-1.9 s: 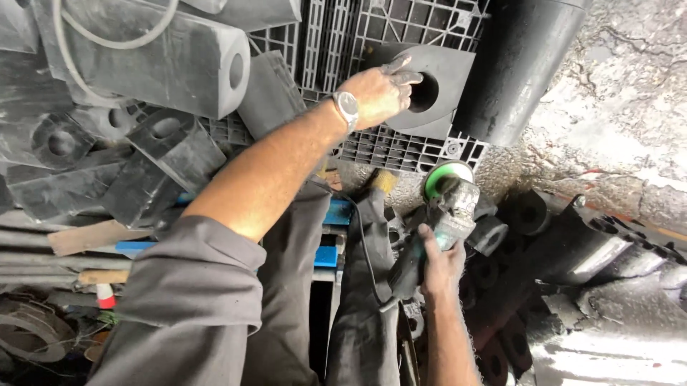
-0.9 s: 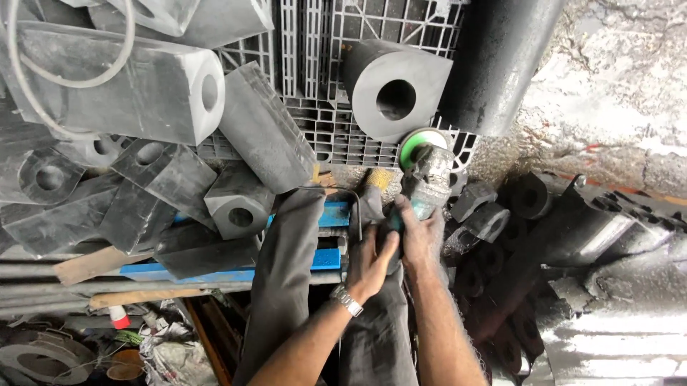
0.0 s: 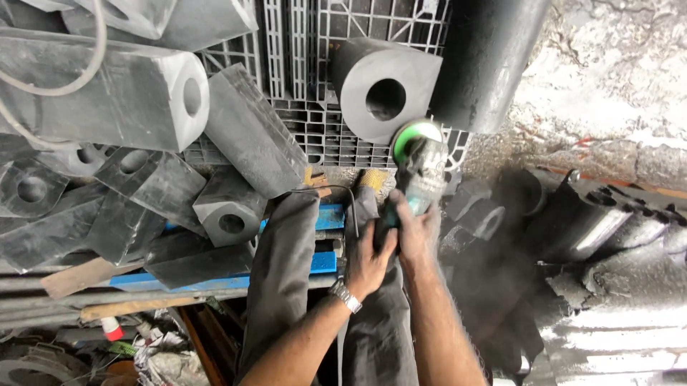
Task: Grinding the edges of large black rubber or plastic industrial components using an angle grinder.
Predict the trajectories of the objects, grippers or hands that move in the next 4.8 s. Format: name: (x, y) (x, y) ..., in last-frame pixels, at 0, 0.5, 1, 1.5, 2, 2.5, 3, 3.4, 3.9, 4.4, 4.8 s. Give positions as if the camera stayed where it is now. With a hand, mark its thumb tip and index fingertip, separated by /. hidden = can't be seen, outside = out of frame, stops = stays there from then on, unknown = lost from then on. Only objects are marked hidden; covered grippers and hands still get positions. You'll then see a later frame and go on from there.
angle grinder with green disc: (416, 182) (417, 181) (419, 167) (409, 190) (406, 189) (392, 179) (382, 174) (389, 171) (349, 144) (368, 130) (368, 152)
left hand: (395, 227)/(386, 217) (396, 229)/(385, 218) (396, 218)/(387, 210) (388, 228)/(383, 222) (381, 223)/(380, 224) (374, 221)/(378, 221) (366, 216)/(370, 213) (369, 216)/(374, 214) (339, 194)/(347, 189) (352, 187)/(355, 194) (353, 198)/(355, 199)
right hand: (394, 192)/(414, 183) (396, 190)/(410, 186) (397, 180)/(414, 175) (387, 207)/(408, 200) (380, 201)/(404, 195) (370, 196)/(395, 188) (364, 192)/(387, 184) (371, 192)/(394, 183) (327, 168)/(357, 156) (342, 155)/(378, 151) (340, 168)/(370, 159)

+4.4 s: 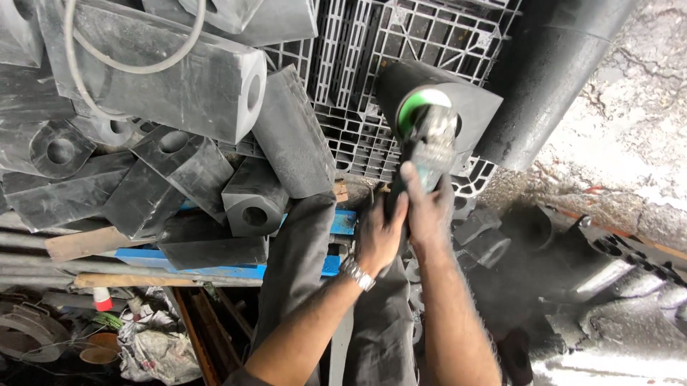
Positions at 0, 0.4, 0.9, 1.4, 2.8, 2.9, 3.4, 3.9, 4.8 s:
angle grinder with green disc: (426, 150) (422, 171) (421, 160) (417, 160) (409, 160) (413, 155) (443, 140) (460, 140) (475, 176)
left hand: (400, 204)/(395, 209) (399, 215)/(394, 214) (397, 206)/(392, 202) (397, 207)/(391, 206) (398, 203)/(399, 204) (398, 200)/(395, 202) (412, 190)/(411, 193) (424, 184)/(420, 195) (450, 213)/(431, 215)
right hand: (404, 172)/(430, 172) (401, 186)/(420, 179) (401, 175)/(420, 168) (399, 178)/(421, 173) (400, 170)/(427, 164) (401, 168)/(425, 161) (421, 159)/(436, 158) (436, 156)/(445, 158) (466, 183)/(473, 186)

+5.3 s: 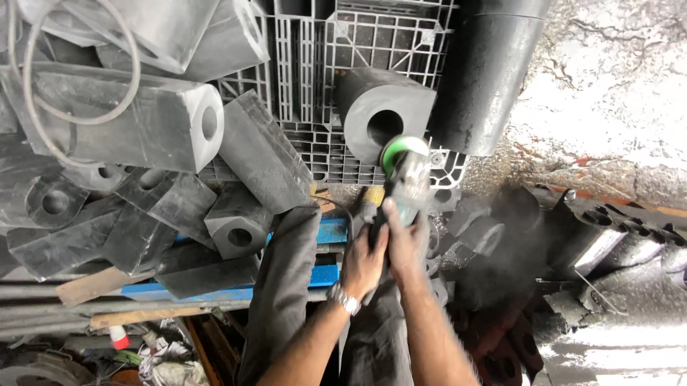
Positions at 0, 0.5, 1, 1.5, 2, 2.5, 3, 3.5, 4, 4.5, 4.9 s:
angle grinder with green disc: (406, 191) (379, 154) (401, 148) (402, 152) (407, 147) (368, 165) (361, 180) (362, 197) (383, 205) (416, 183) (411, 186)
left hand: (386, 224)/(378, 222) (366, 197)/(370, 197) (382, 196)/(380, 203) (382, 202)/(377, 202) (385, 194)/(379, 197) (353, 211)/(354, 207) (351, 223)/(349, 222) (354, 237)/(351, 231) (366, 239)/(360, 231) (393, 224)/(380, 221) (388, 225)/(377, 223)
right hand: (390, 199)/(403, 193) (360, 175)/(387, 165) (387, 165)/(405, 162) (384, 171)/(407, 168) (389, 164)/(414, 164) (352, 182)/(385, 178) (345, 199)/(371, 187) (349, 216)/(365, 203) (363, 221)/(376, 209) (401, 201)/(408, 195) (395, 203)/(404, 197)

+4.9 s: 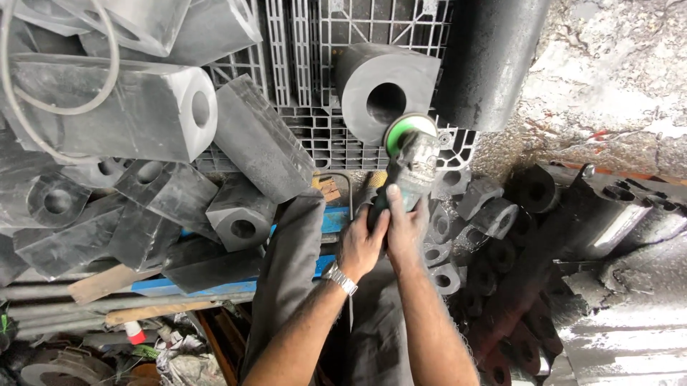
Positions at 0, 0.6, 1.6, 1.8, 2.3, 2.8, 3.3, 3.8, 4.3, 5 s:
angle grinder with green disc: (408, 174) (397, 194) (412, 186) (401, 178) (404, 188) (385, 184) (369, 163) (364, 149) (360, 144) (391, 193)
left hand: (385, 216)/(375, 214) (380, 228)/(372, 224) (391, 224)/(386, 216) (386, 223)/(385, 223) (382, 226)/(380, 222) (373, 225)/(370, 218) (360, 213)/(363, 213) (356, 200)/(362, 203) (351, 196)/(355, 201) (375, 226)/(367, 221)
right hand: (390, 192)/(401, 185) (385, 204)/(398, 195) (404, 197)/(411, 194) (392, 197)/(404, 188) (388, 200)/(404, 196) (379, 199)/(392, 191) (357, 187)/(378, 174) (355, 172)/(372, 164) (348, 168)/(368, 159) (385, 202)/(389, 196)

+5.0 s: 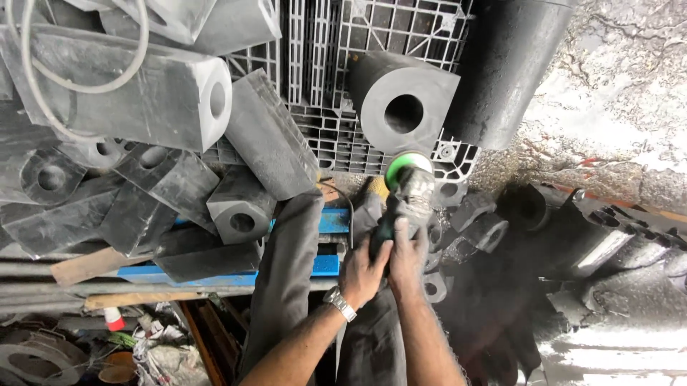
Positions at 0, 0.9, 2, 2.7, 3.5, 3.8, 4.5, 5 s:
angle grinder with green disc: (406, 207) (420, 191) (393, 202) (415, 204) (425, 195) (431, 202) (402, 193) (383, 191)
left hand: (388, 240)/(377, 233) (401, 229)/(387, 223) (384, 240)/(378, 232) (396, 238)/(387, 235) (406, 232)/(391, 226) (408, 235)/(392, 228) (385, 235)/(372, 228) (380, 232)/(367, 224)
right hand: (399, 216)/(401, 210) (416, 204)/(413, 198) (391, 216)/(398, 205) (406, 213)/(411, 205) (426, 208)/(420, 205) (430, 211)/(421, 207) (400, 210)/(399, 203) (381, 207)/(388, 199)

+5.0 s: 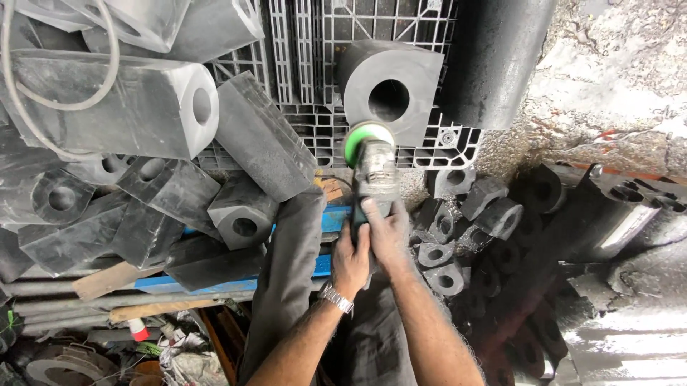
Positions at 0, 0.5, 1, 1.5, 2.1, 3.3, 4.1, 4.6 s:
angle grinder with green disc: (372, 181) (395, 176) (385, 177) (434, 198) (418, 185) (415, 184) (424, 141) (424, 138)
left hand: (371, 224)/(360, 216) (377, 222)/(365, 216) (376, 225)/(362, 218) (411, 234)/(397, 226) (397, 224)/(388, 215) (399, 222)/(388, 221) (402, 188)/(392, 193) (404, 183)/(396, 191)
right hand: (370, 199)/(379, 190) (380, 198)/(386, 187) (386, 196)/(388, 186) (432, 209)/(426, 205) (403, 196)/(414, 189) (412, 196)/(415, 192) (417, 155)/(429, 159) (417, 151)/(436, 157)

